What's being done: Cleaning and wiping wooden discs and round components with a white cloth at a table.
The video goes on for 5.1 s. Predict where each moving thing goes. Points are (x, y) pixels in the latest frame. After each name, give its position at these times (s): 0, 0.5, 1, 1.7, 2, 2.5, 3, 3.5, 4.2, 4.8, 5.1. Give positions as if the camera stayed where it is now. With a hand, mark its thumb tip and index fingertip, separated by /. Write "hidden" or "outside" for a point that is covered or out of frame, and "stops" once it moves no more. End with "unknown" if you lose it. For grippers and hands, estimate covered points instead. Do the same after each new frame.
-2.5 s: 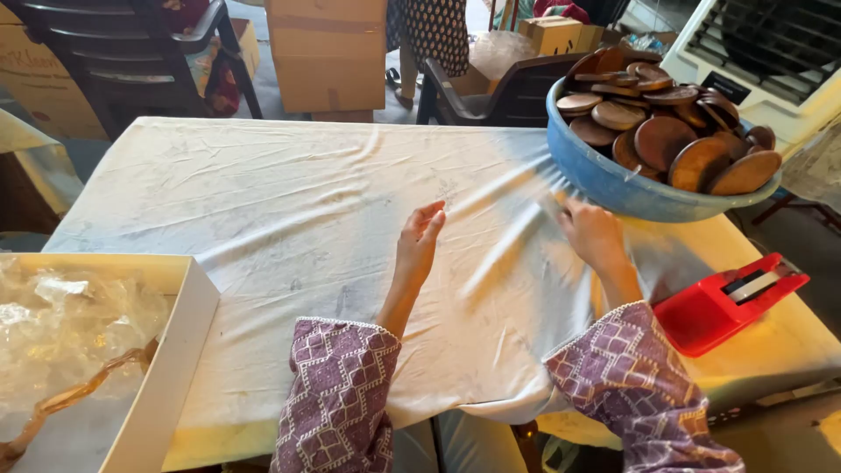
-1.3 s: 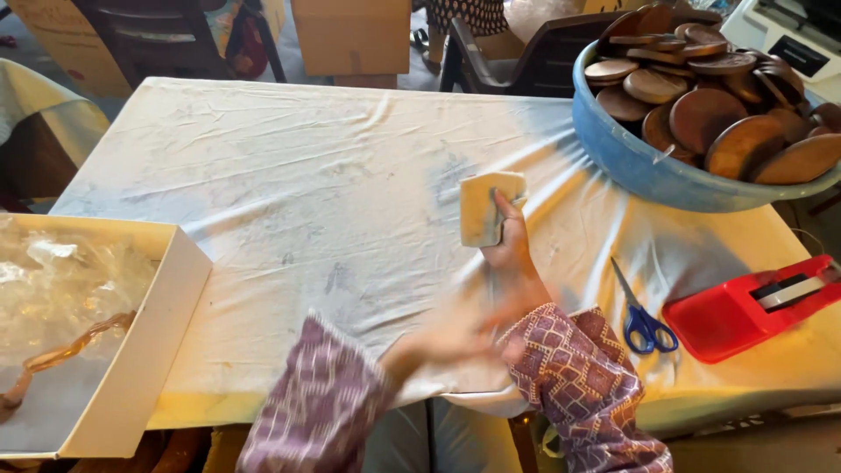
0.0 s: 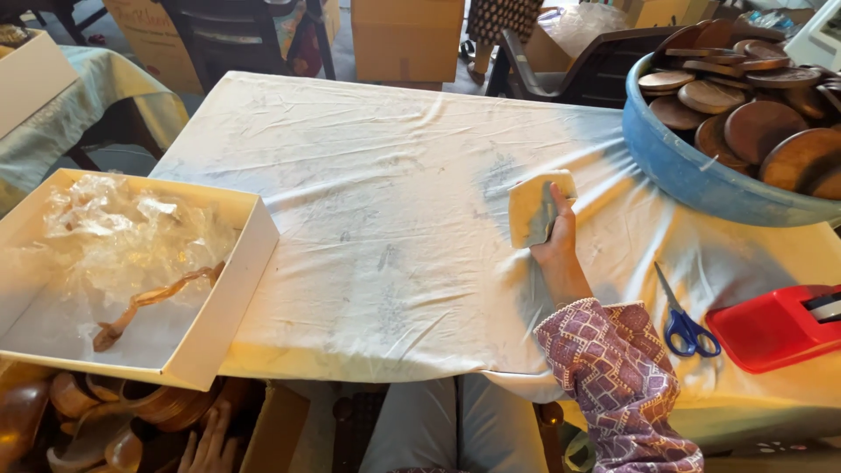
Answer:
folded white cloth: (536, 209) (537, 206) (533, 203) (526, 188) (448, 224) (515, 189) (514, 189) (458, 212) (456, 218) (481, 211) (472, 197)
curved dark wooden coaster holder: hidden hidden (342, 423) (502, 210) (481, 197) (477, 206) (480, 208) (468, 219) (477, 206) (474, 211) (471, 218)
right hand: (555, 184)/(533, 179) (555, 182)/(533, 177) (562, 181)/(547, 173) (526, 189)/(510, 188) (458, 228)/(447, 196) (504, 197)/(492, 194) (508, 196)/(495, 195) (500, 193)/(494, 193) (465, 222)/(451, 194) (494, 206)/(484, 194) (478, 201)/(477, 179)

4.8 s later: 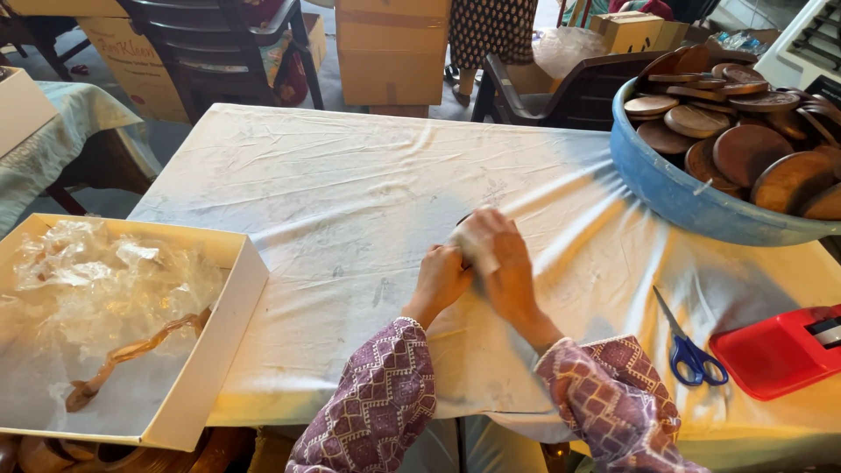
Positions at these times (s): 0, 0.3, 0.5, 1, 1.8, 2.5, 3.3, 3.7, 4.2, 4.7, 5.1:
folded white cloth: (476, 247) (465, 232) (504, 236) (449, 248) (481, 233) (466, 234) (455, 246) (521, 226) (459, 246) (516, 223) (473, 240)
right hand: (488, 241)/(477, 229) (471, 236)/(469, 213) (507, 227)/(488, 234) (456, 252)/(448, 225) (481, 238)/(470, 217) (469, 240)/(466, 217) (461, 251)/(451, 226) (516, 224)/(497, 232) (464, 250)/(451, 229) (510, 230)/(495, 244) (473, 241)/(467, 218)

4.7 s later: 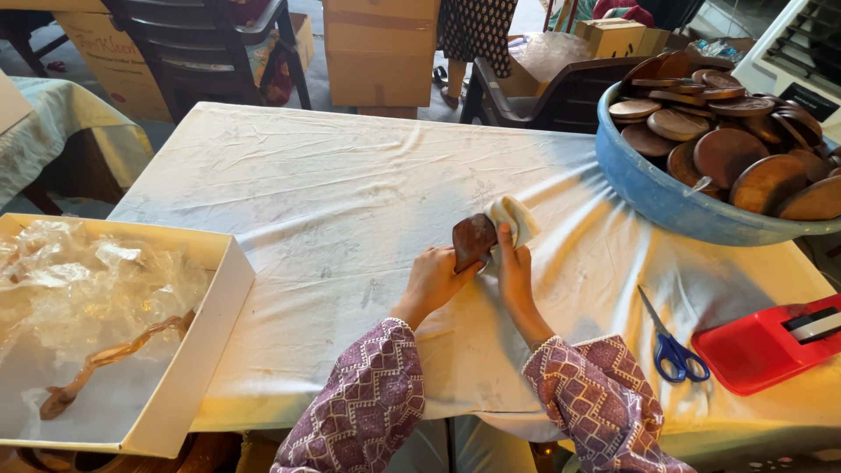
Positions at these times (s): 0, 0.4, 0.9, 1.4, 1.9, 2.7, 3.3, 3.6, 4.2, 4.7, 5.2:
folded white cloth: (510, 222) (467, 239) (493, 231) (514, 222) (451, 248) (502, 220) (468, 235) (510, 217) (497, 221) (447, 253) (519, 221)
curved dark wooden coaster holder: (473, 242) (461, 257) (468, 246) (476, 244) (474, 243) (471, 243) (467, 258) (476, 241) (473, 243) (475, 245) (479, 247)
left hand: (481, 264)/(461, 271) (471, 269)/(461, 270) (479, 268)/(459, 272) (485, 267)/(466, 272) (465, 271)/(464, 267) (479, 268)/(464, 271) (479, 269)/(468, 269) (484, 266)/(463, 270) (480, 268)/(467, 271) (465, 271)/(469, 261) (489, 269)/(469, 254)
right hand: (504, 228)/(489, 243) (467, 240)/(461, 217) (491, 236)/(483, 231) (512, 226)/(496, 235) (462, 249)/(453, 226) (493, 228)/(486, 229) (466, 245)/(458, 221) (512, 223)/(492, 221) (496, 224)/(485, 221) (457, 257)/(445, 226) (508, 221)/(498, 217)

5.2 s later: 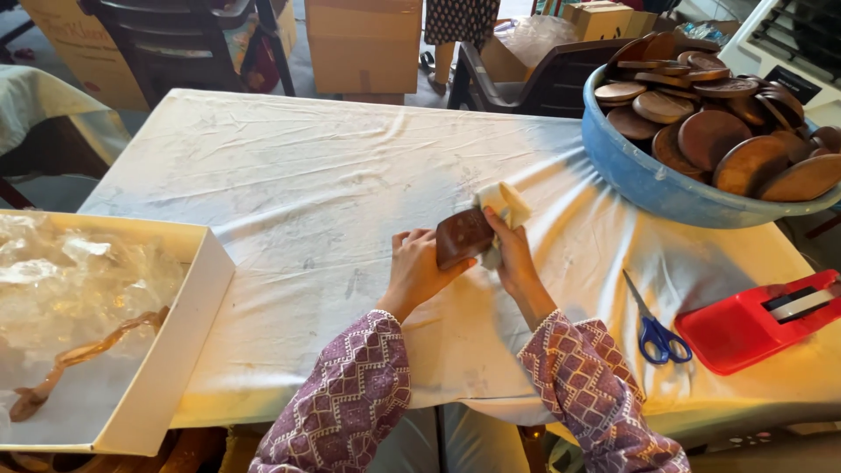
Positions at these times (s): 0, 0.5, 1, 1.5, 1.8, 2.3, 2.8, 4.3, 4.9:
folded white cloth: (503, 210) (436, 234) (498, 206) (455, 225) (486, 228) (494, 216) (488, 216) (504, 225) (474, 247)
curved dark wooden coaster holder: (463, 236) (461, 234) (460, 231) (439, 235) (456, 227) (451, 224) (465, 235) (466, 231) (454, 217)
left hand: (473, 259)/(453, 244) (453, 247)/(435, 209) (469, 250)/(442, 228) (446, 243)/(432, 211) (462, 245)/(437, 227) (459, 238)/(430, 224) (443, 249)/(446, 240) (462, 229)/(450, 195) (445, 224)/(425, 188)
right hand: (492, 210)/(482, 207) (451, 231)/(442, 213) (499, 206)/(475, 205) (463, 223)/(453, 197) (492, 209)/(464, 203) (488, 215)/(485, 193) (502, 208)/(475, 197) (513, 201)/(481, 191) (489, 220)/(466, 212)

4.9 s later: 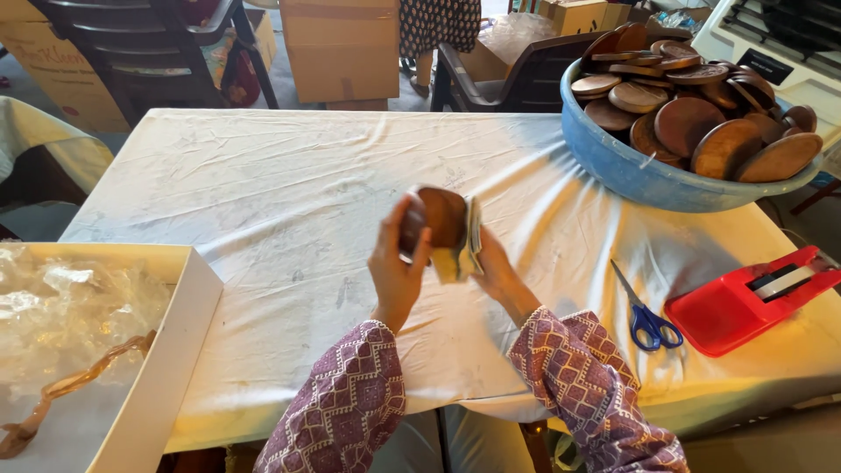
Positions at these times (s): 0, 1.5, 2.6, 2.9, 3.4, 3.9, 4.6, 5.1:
folded white cloth: (461, 250) (467, 235) (490, 239) (458, 246) (477, 246) (469, 236) (460, 245) (460, 238)
curved dark wooden coaster holder: (435, 223) (450, 253) (461, 242) (461, 280) (465, 265) (462, 260) (456, 262) (450, 251)
left hand: (427, 230)/(404, 197) (466, 267)/(449, 219) (447, 249)/(456, 226) (472, 290)/(455, 232) (482, 293)/(441, 215) (475, 297)/(454, 222) (477, 294)/(434, 214) (473, 278)/(434, 207)
right hand: (474, 222)/(451, 216) (478, 212)/(455, 205) (500, 212)/(478, 206) (464, 225)/(449, 223) (482, 217)/(462, 228) (479, 223)/(463, 214) (457, 230)/(448, 214) (460, 224)/(450, 208)

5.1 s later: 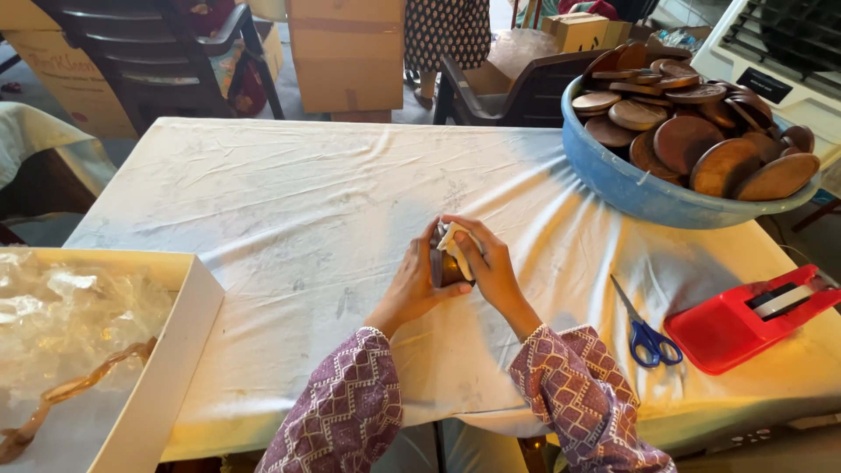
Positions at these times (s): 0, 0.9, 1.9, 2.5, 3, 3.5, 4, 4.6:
folded white cloth: (456, 247) (468, 236) (475, 229) (465, 254) (469, 261) (472, 251) (435, 288) (434, 279)
curved dark wooden coaster holder: (447, 260) (459, 269) (463, 246) (434, 232) (435, 227) (427, 238) stops
left hand: (469, 286)/(432, 216) (445, 250)/(432, 239) (455, 260)/(436, 216) (454, 260)/(401, 210) (453, 264)/(398, 202) (436, 268)/(412, 206) (435, 247)/(434, 218) (436, 246)/(434, 218)
right hand: (457, 234)/(447, 218) (480, 223)/(475, 209) (496, 223)/(466, 215) (482, 222)/(460, 214) (479, 231)/(464, 225) (479, 240)/(471, 225) (437, 288)/(423, 272) (442, 277)/(434, 266)

